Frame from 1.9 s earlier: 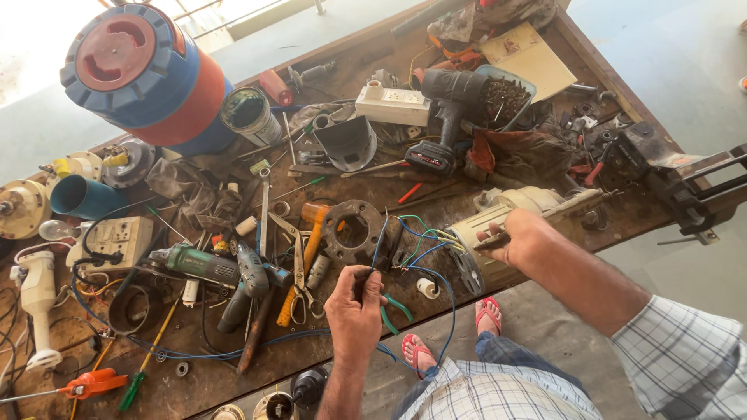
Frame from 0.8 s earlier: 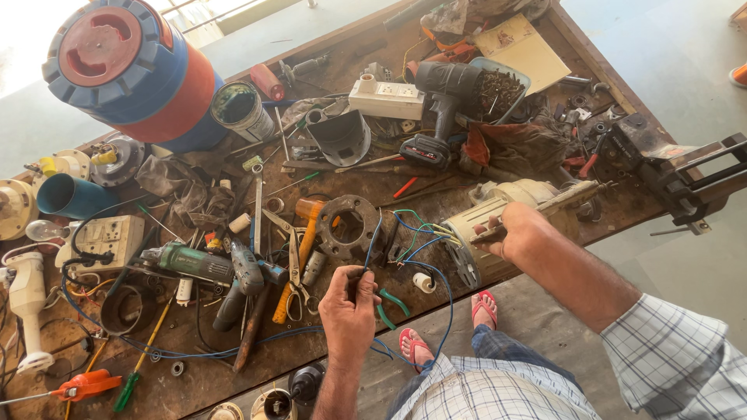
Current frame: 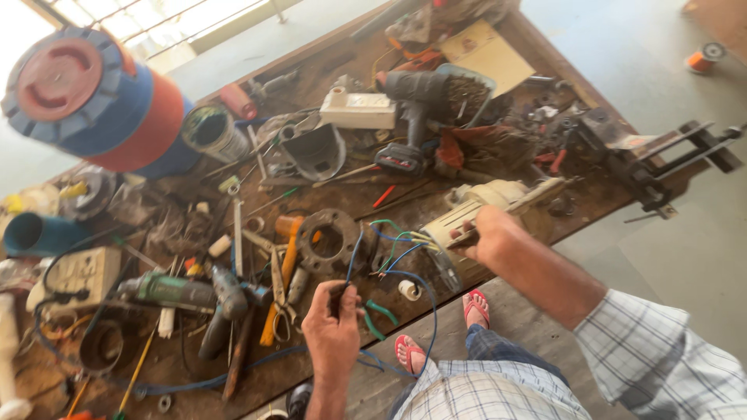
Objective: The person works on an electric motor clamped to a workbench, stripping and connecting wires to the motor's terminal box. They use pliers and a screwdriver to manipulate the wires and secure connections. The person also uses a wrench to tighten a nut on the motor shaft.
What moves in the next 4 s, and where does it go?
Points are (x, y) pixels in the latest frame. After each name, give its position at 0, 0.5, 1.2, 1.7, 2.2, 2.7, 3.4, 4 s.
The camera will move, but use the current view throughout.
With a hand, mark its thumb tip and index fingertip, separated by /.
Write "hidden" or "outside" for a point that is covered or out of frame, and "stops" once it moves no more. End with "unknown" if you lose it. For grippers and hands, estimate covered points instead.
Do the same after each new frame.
blue test lead wire: (348, 278) (352, 275) (355, 274) (354, 272) (353, 272) (340, 275) (327, 280) (330, 278)
left hand: (354, 288)/(351, 288) (357, 286)/(354, 286) (360, 285)/(357, 284) (360, 283)/(357, 283) (359, 284)/(356, 283) (344, 287)/(338, 286) (332, 289)/(326, 288) (335, 286)/(328, 287)
right hand: (479, 216)/(472, 215) (478, 216)/(471, 214) (481, 217)/(473, 216) (480, 218)/(472, 215) (480, 216)/(473, 213) (484, 201)/(469, 202) (493, 192)/(488, 191) (488, 196)/(484, 195)

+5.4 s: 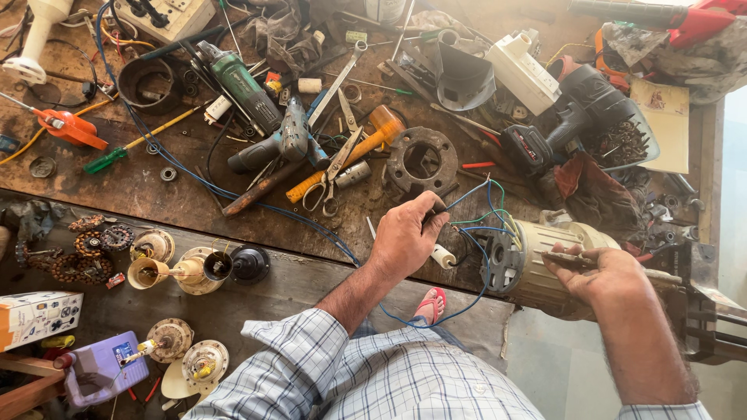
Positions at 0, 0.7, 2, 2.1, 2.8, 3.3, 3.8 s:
cream electric motor with pulley: (551, 266) (550, 267) (548, 266) (548, 266) (547, 267) (547, 260) (593, 280)
blue test lead wire: (449, 207) (449, 207) (447, 206) (447, 206) (448, 209) (447, 214) (410, 221)
left hand: (447, 218)/(438, 214) (446, 217)/(437, 214) (445, 218)/(438, 213) (445, 218)/(438, 214) (448, 219)/(440, 215) (450, 227)/(445, 220) (419, 240)/(416, 239)
right hand: (585, 255)/(578, 252) (585, 255)/(576, 250) (582, 255)/(575, 250) (583, 255)/(575, 250) (582, 255)/(571, 249) (577, 260)/(562, 257) (516, 329)/(506, 330)

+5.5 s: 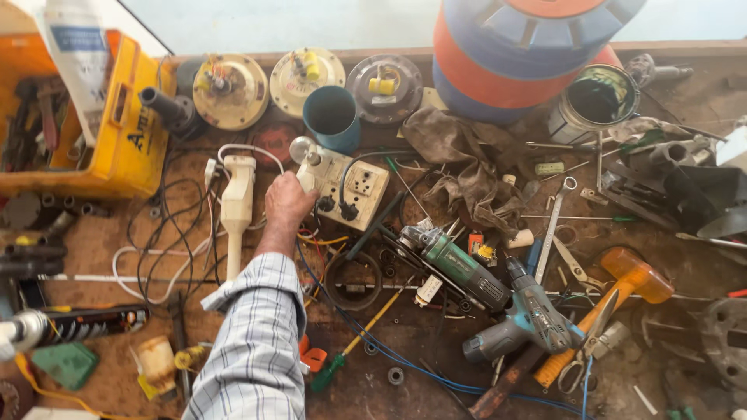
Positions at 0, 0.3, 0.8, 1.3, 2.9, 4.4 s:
blue test lead wire: (586, 391) (585, 409) (548, 393) outside outside hidden
left hand: (317, 193)/(295, 184) (326, 190)/(310, 184) (312, 199)/(287, 189) (407, 245)/(392, 234) unknown
right hand: (541, 393)/(540, 386) (521, 397)/(520, 390) (563, 417)/(558, 402) outside outside outside

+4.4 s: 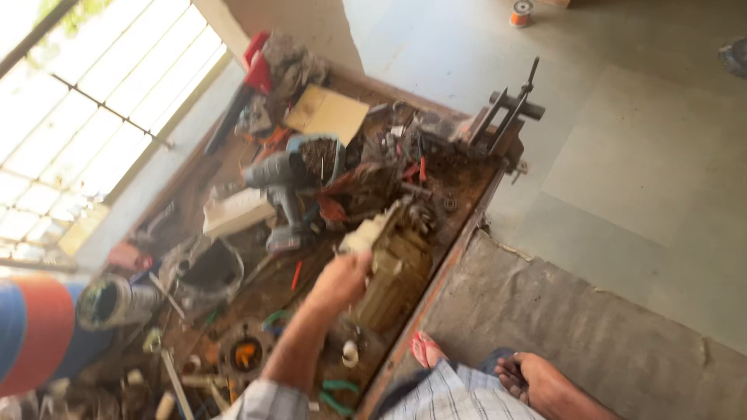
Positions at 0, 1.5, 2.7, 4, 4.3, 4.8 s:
left hand: (368, 252)/(368, 279) (379, 243)/(383, 269) stops
right hand: (517, 354)/(508, 357) (434, 229)/(446, 238) (434, 226)/(446, 238) (437, 225)/(442, 234) (437, 225)/(433, 234) (434, 224)/(430, 232)

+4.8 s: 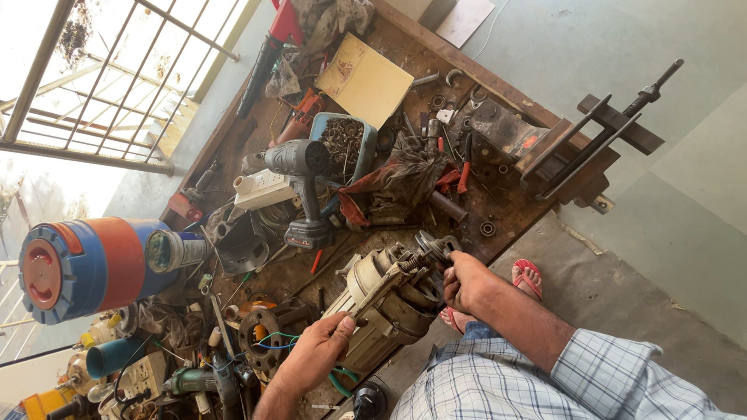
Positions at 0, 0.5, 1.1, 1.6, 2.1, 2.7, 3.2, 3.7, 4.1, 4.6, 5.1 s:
right hand: (450, 253)/(441, 265) (446, 253)/(439, 263) (445, 253)/(440, 262) (451, 251)/(454, 261) (455, 253)/(462, 261) (455, 254)/(454, 263) stops

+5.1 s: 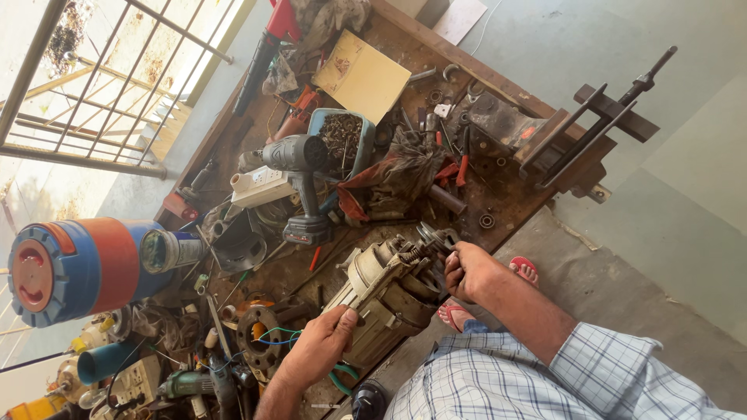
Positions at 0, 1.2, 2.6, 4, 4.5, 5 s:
left hand: (355, 309)/(349, 336) (357, 316)/(344, 332) (355, 318)/(348, 310) (361, 317)/(351, 299) stops
right hand: (452, 248)/(457, 254) (448, 239)/(442, 247) (450, 243)/(456, 250) (474, 251)/(472, 259) (457, 242)/(461, 252) (453, 238)/(462, 247)

